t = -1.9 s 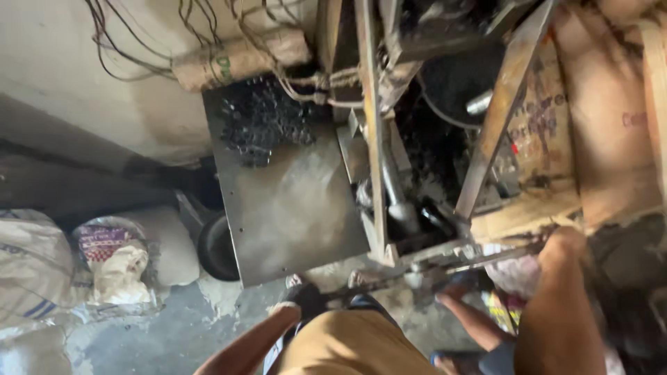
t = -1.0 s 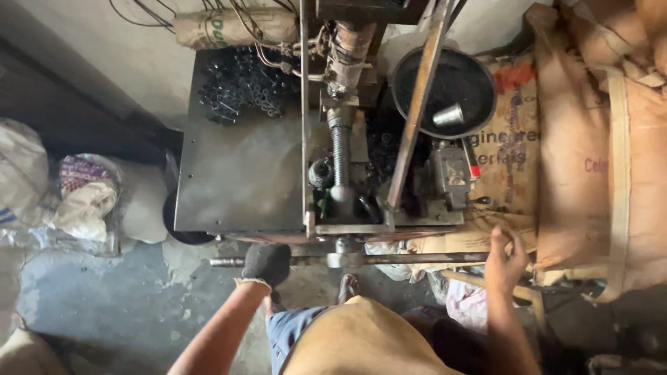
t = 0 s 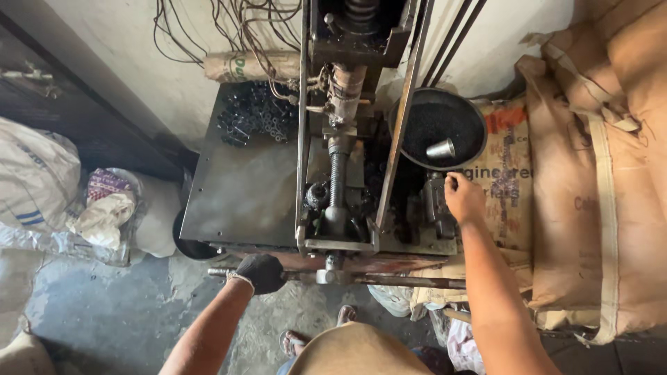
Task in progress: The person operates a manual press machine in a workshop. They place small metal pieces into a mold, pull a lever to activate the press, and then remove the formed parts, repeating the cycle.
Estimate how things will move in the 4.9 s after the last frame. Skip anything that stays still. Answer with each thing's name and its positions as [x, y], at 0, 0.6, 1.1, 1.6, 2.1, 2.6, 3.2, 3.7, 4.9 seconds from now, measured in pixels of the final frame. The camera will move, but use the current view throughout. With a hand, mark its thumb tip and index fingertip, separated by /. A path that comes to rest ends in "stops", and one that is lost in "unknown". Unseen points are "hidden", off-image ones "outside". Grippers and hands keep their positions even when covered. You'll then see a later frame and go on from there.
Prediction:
long steel screw crossbar handle: [333, 277] [336, 277] [337, 278] [338, 279] [341, 279] [343, 275] [347, 279] [351, 263] [359, 285]
red-tipped control lever: [452, 181] [457, 182] [457, 183] [458, 181] [461, 183] [464, 184] [469, 177] [477, 192] [477, 192]
left hand: [284, 275]/[272, 278] [284, 275]/[275, 277] [285, 274]/[274, 276] [285, 274]/[274, 275] [287, 274]/[275, 275] [290, 275]/[279, 273] [291, 267]/[280, 270] [295, 265]/[286, 263] [261, 261]/[256, 259]
right hand: [448, 178]/[450, 173] [451, 178]/[453, 173] [452, 177]/[453, 172] [454, 175]/[455, 169] [456, 176]/[457, 170] [460, 177]/[458, 171] [480, 169]/[480, 161] [465, 228]/[474, 213] [403, 136]/[402, 131]

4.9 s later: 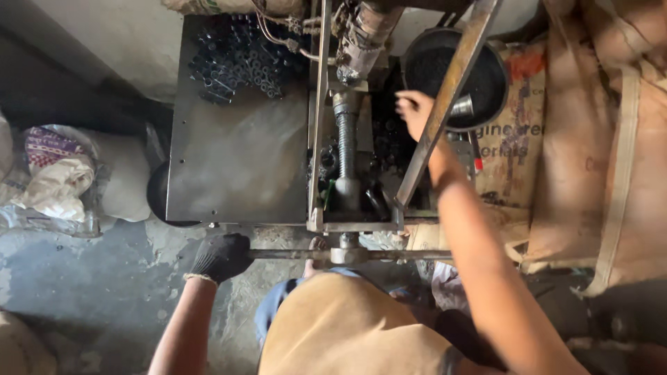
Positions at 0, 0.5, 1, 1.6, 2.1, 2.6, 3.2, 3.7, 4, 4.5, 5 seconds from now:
long steel screw crossbar handle: [349, 255] [352, 256] [361, 249] [393, 263] [344, 262] [363, 250] [350, 243] [353, 251] stops
metal mold half with grooved edge: hidden hidden hidden hidden hidden hidden hidden [327, 84] [319, 85] [230, 147] [217, 168]
metal mold half with round cavities: hidden hidden hidden hidden hidden hidden hidden [346, 89] [336, 84] [242, 141] [223, 167]
left hand: [250, 254]/[243, 252] [248, 258]/[242, 253] [258, 253]/[247, 251] [279, 256]/[275, 256] [244, 229]/[250, 220] [232, 224]/[239, 217] [265, 179]/[269, 171] [326, 83]/[305, 65] [321, 93]/[295, 78] [231, 164]/[216, 130] [233, 185]/[212, 147]
right hand: [403, 102]/[401, 96] [460, 60]/[467, 50] [522, 202]/[535, 204] [577, 251]/[551, 258] [263, 259]/[275, 264] [454, 233]/[443, 228] [488, 190]/[483, 188] [363, 96]/[363, 106] [375, 89]/[374, 92] [338, 182]/[341, 175] [342, 182]/[346, 177]

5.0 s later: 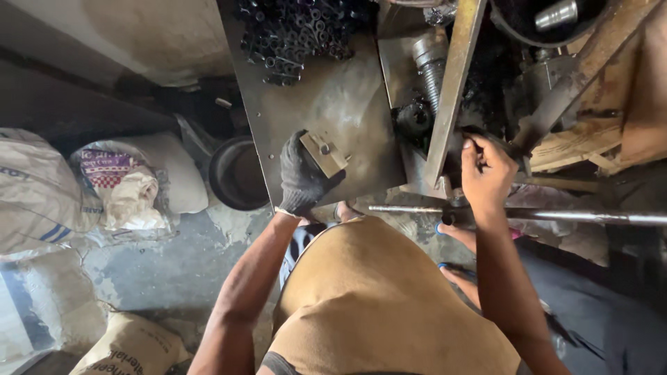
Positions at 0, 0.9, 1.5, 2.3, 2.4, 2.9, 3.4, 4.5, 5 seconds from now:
metal mold half with grooved edge: [320, 156] [347, 153] [301, 171] [301, 172] [302, 171] [301, 172] [300, 169] [384, 47] [394, 33]
metal mold half with round cavities: [332, 155] [361, 155] [334, 151] [335, 151] [335, 151] [333, 153] [326, 166] [402, 40] [411, 32]
small black molded plastic part: hidden hidden [328, 152] [318, 71] [314, 35] [298, 16] stops
left hand: [341, 170]/[308, 135] [360, 171]/[361, 115] [319, 196]/[277, 144] [318, 199]/[281, 147] [317, 200]/[281, 146] [318, 201]/[280, 147] [310, 195]/[280, 146] [386, 66]/[366, 48] [389, 41]/[373, 28]
right hand: [468, 142]/[470, 136] [470, 138]/[474, 134] [336, 161]/[335, 156] [351, 72]/[347, 72] [343, 43]/[342, 42] [359, 167]/[340, 127] [342, 187]/[316, 141] [467, 140]/[476, 128] [463, 140]/[468, 131]

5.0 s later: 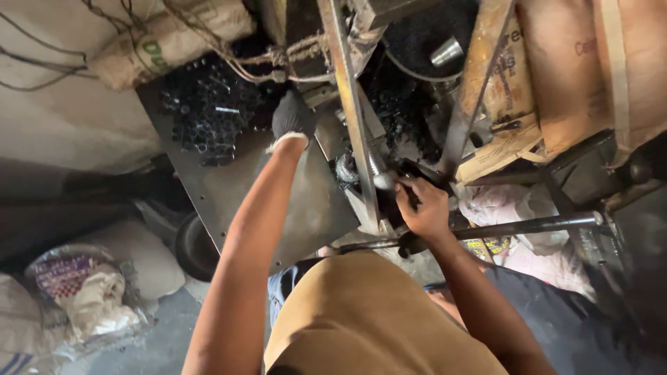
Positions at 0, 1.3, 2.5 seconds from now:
long steel screw crossbar handle: [459, 234] [448, 224] [454, 232]
metal mold half with grooved edge: [318, 99] [324, 83] hidden
metal mold half with round cavities: [332, 95] [337, 78] hidden
left hand: [316, 106]/[299, 97] [261, 243]/[256, 228] [368, 271]/[365, 243]
right hand: [398, 188]/[400, 180] [478, 227]/[478, 217] [583, 169]/[590, 165]

